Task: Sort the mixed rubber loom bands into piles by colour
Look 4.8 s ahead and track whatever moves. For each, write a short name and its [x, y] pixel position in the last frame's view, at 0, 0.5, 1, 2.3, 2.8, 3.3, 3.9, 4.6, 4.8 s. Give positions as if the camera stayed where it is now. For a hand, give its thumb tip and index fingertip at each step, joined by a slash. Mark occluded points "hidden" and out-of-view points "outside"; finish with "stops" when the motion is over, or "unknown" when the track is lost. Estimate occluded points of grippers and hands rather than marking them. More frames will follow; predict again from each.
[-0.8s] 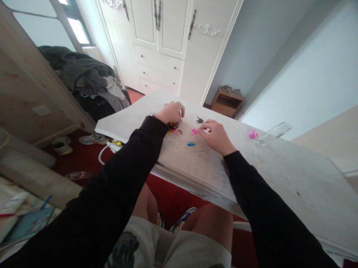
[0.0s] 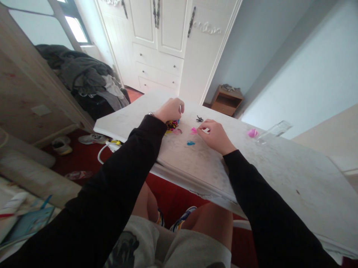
blue loom band: hidden hidden hidden hidden hidden [197, 117] [190, 132] hidden hidden
left hand: [177, 116]/[182, 115] [176, 119]/[182, 118] [178, 112]/[184, 111] [200, 116]/[198, 111] [200, 117]/[198, 111] [201, 116]/[198, 111] [200, 116]/[198, 111] [202, 119]/[197, 113] [201, 122]/[198, 115]
right hand: [198, 130]/[197, 135] [198, 130]/[197, 135] [191, 133]/[190, 137] [193, 126]/[190, 117] [194, 126]/[191, 122] [201, 122]/[197, 126] [192, 132]/[192, 133] [195, 129]/[197, 133] [195, 125]/[198, 129]

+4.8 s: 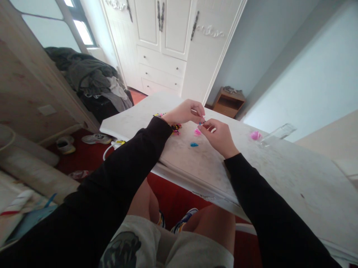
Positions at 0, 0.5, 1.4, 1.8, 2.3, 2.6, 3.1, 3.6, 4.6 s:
left hand: [206, 124]/[202, 117] [206, 126]/[203, 120] [205, 123]/[204, 120] [203, 126]/[206, 122] [198, 131]/[202, 129] [192, 128]/[195, 129] [191, 131]/[194, 130] [190, 130]/[191, 131] [189, 130]/[189, 133]
right hand: [199, 127]/[202, 131] [204, 127]/[201, 132] [197, 143]/[203, 147] [206, 129]/[207, 131] [205, 128]/[205, 129] [204, 134]/[202, 135] [199, 146]/[190, 142] [204, 137]/[197, 136] [199, 146]/[193, 141]

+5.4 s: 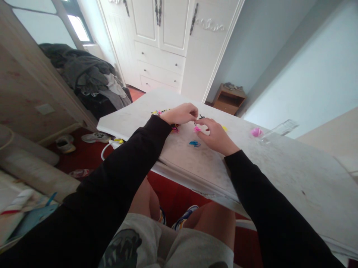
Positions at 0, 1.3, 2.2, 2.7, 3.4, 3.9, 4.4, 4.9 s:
left hand: [193, 120]/[194, 122] [199, 120]/[205, 115] [197, 122]/[207, 116] [197, 120]/[207, 116] [183, 118]/[186, 117] [179, 114]/[184, 113] [189, 107]/[194, 105] [204, 115]/[203, 110]
right hand: [198, 132]/[192, 125] [207, 122]/[206, 118] [206, 127]/[205, 124] [206, 127]/[205, 124] [211, 126]/[209, 125] [210, 127]/[209, 126] [217, 121]/[215, 122] [207, 125]/[203, 120]

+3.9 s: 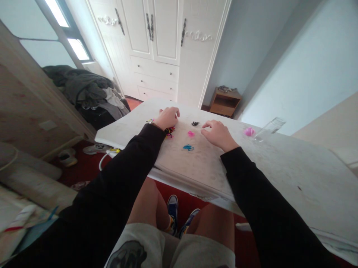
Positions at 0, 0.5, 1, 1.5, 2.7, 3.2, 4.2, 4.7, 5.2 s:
left hand: [174, 120]/[178, 119] [182, 113]/[186, 111] [196, 120]/[194, 115] [194, 119]/[195, 116] [193, 121]/[196, 117] [195, 117]/[192, 119] [189, 111]/[188, 114] [157, 115]/[158, 113] [161, 119]/[160, 121]
right hand: [203, 130]/[202, 130] [209, 124]/[208, 125] [199, 128]/[195, 124] [198, 129]/[195, 131] [197, 128]/[192, 127] [231, 127]/[228, 128] [221, 131]/[219, 132] stops

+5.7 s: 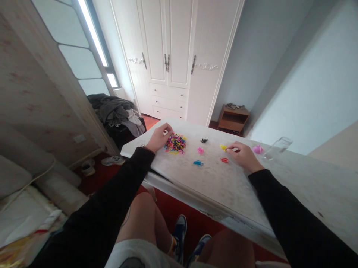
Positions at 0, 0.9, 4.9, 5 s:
left hand: [172, 132]/[171, 133] [177, 134]/[171, 134] [201, 131]/[200, 129] [202, 132]/[201, 130]
right hand: [227, 149]/[226, 151] [221, 151]/[219, 153] [195, 220]/[196, 230] [210, 171]/[212, 183]

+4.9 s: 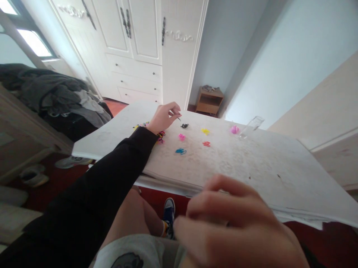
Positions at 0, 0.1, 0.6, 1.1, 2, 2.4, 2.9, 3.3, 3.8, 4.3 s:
black loom band: [180, 119] [181, 120] [188, 133] [190, 134] [189, 133] [186, 137] [186, 137] [186, 137] [186, 137] hidden
red loom band: hidden hidden [192, 129] [192, 129] [192, 131] [194, 132] [208, 137] hidden hidden hidden
left hand: [180, 116]/[179, 113] [182, 117]/[180, 114] [194, 129]/[187, 125] [194, 130]/[188, 127] [192, 130]/[188, 126] [193, 130]/[188, 128] [190, 131]/[189, 132] [186, 126]/[185, 128] [186, 129]/[187, 129] [184, 135]/[184, 136]
right hand: [189, 255]/[191, 267] [199, 167]/[202, 181] [198, 127]/[198, 131] [199, 125]/[199, 131] [198, 127]/[199, 132] [196, 128]/[199, 132] [206, 132]/[208, 136] [206, 135]/[207, 140] [212, 217]/[200, 202] [204, 205]/[200, 203]

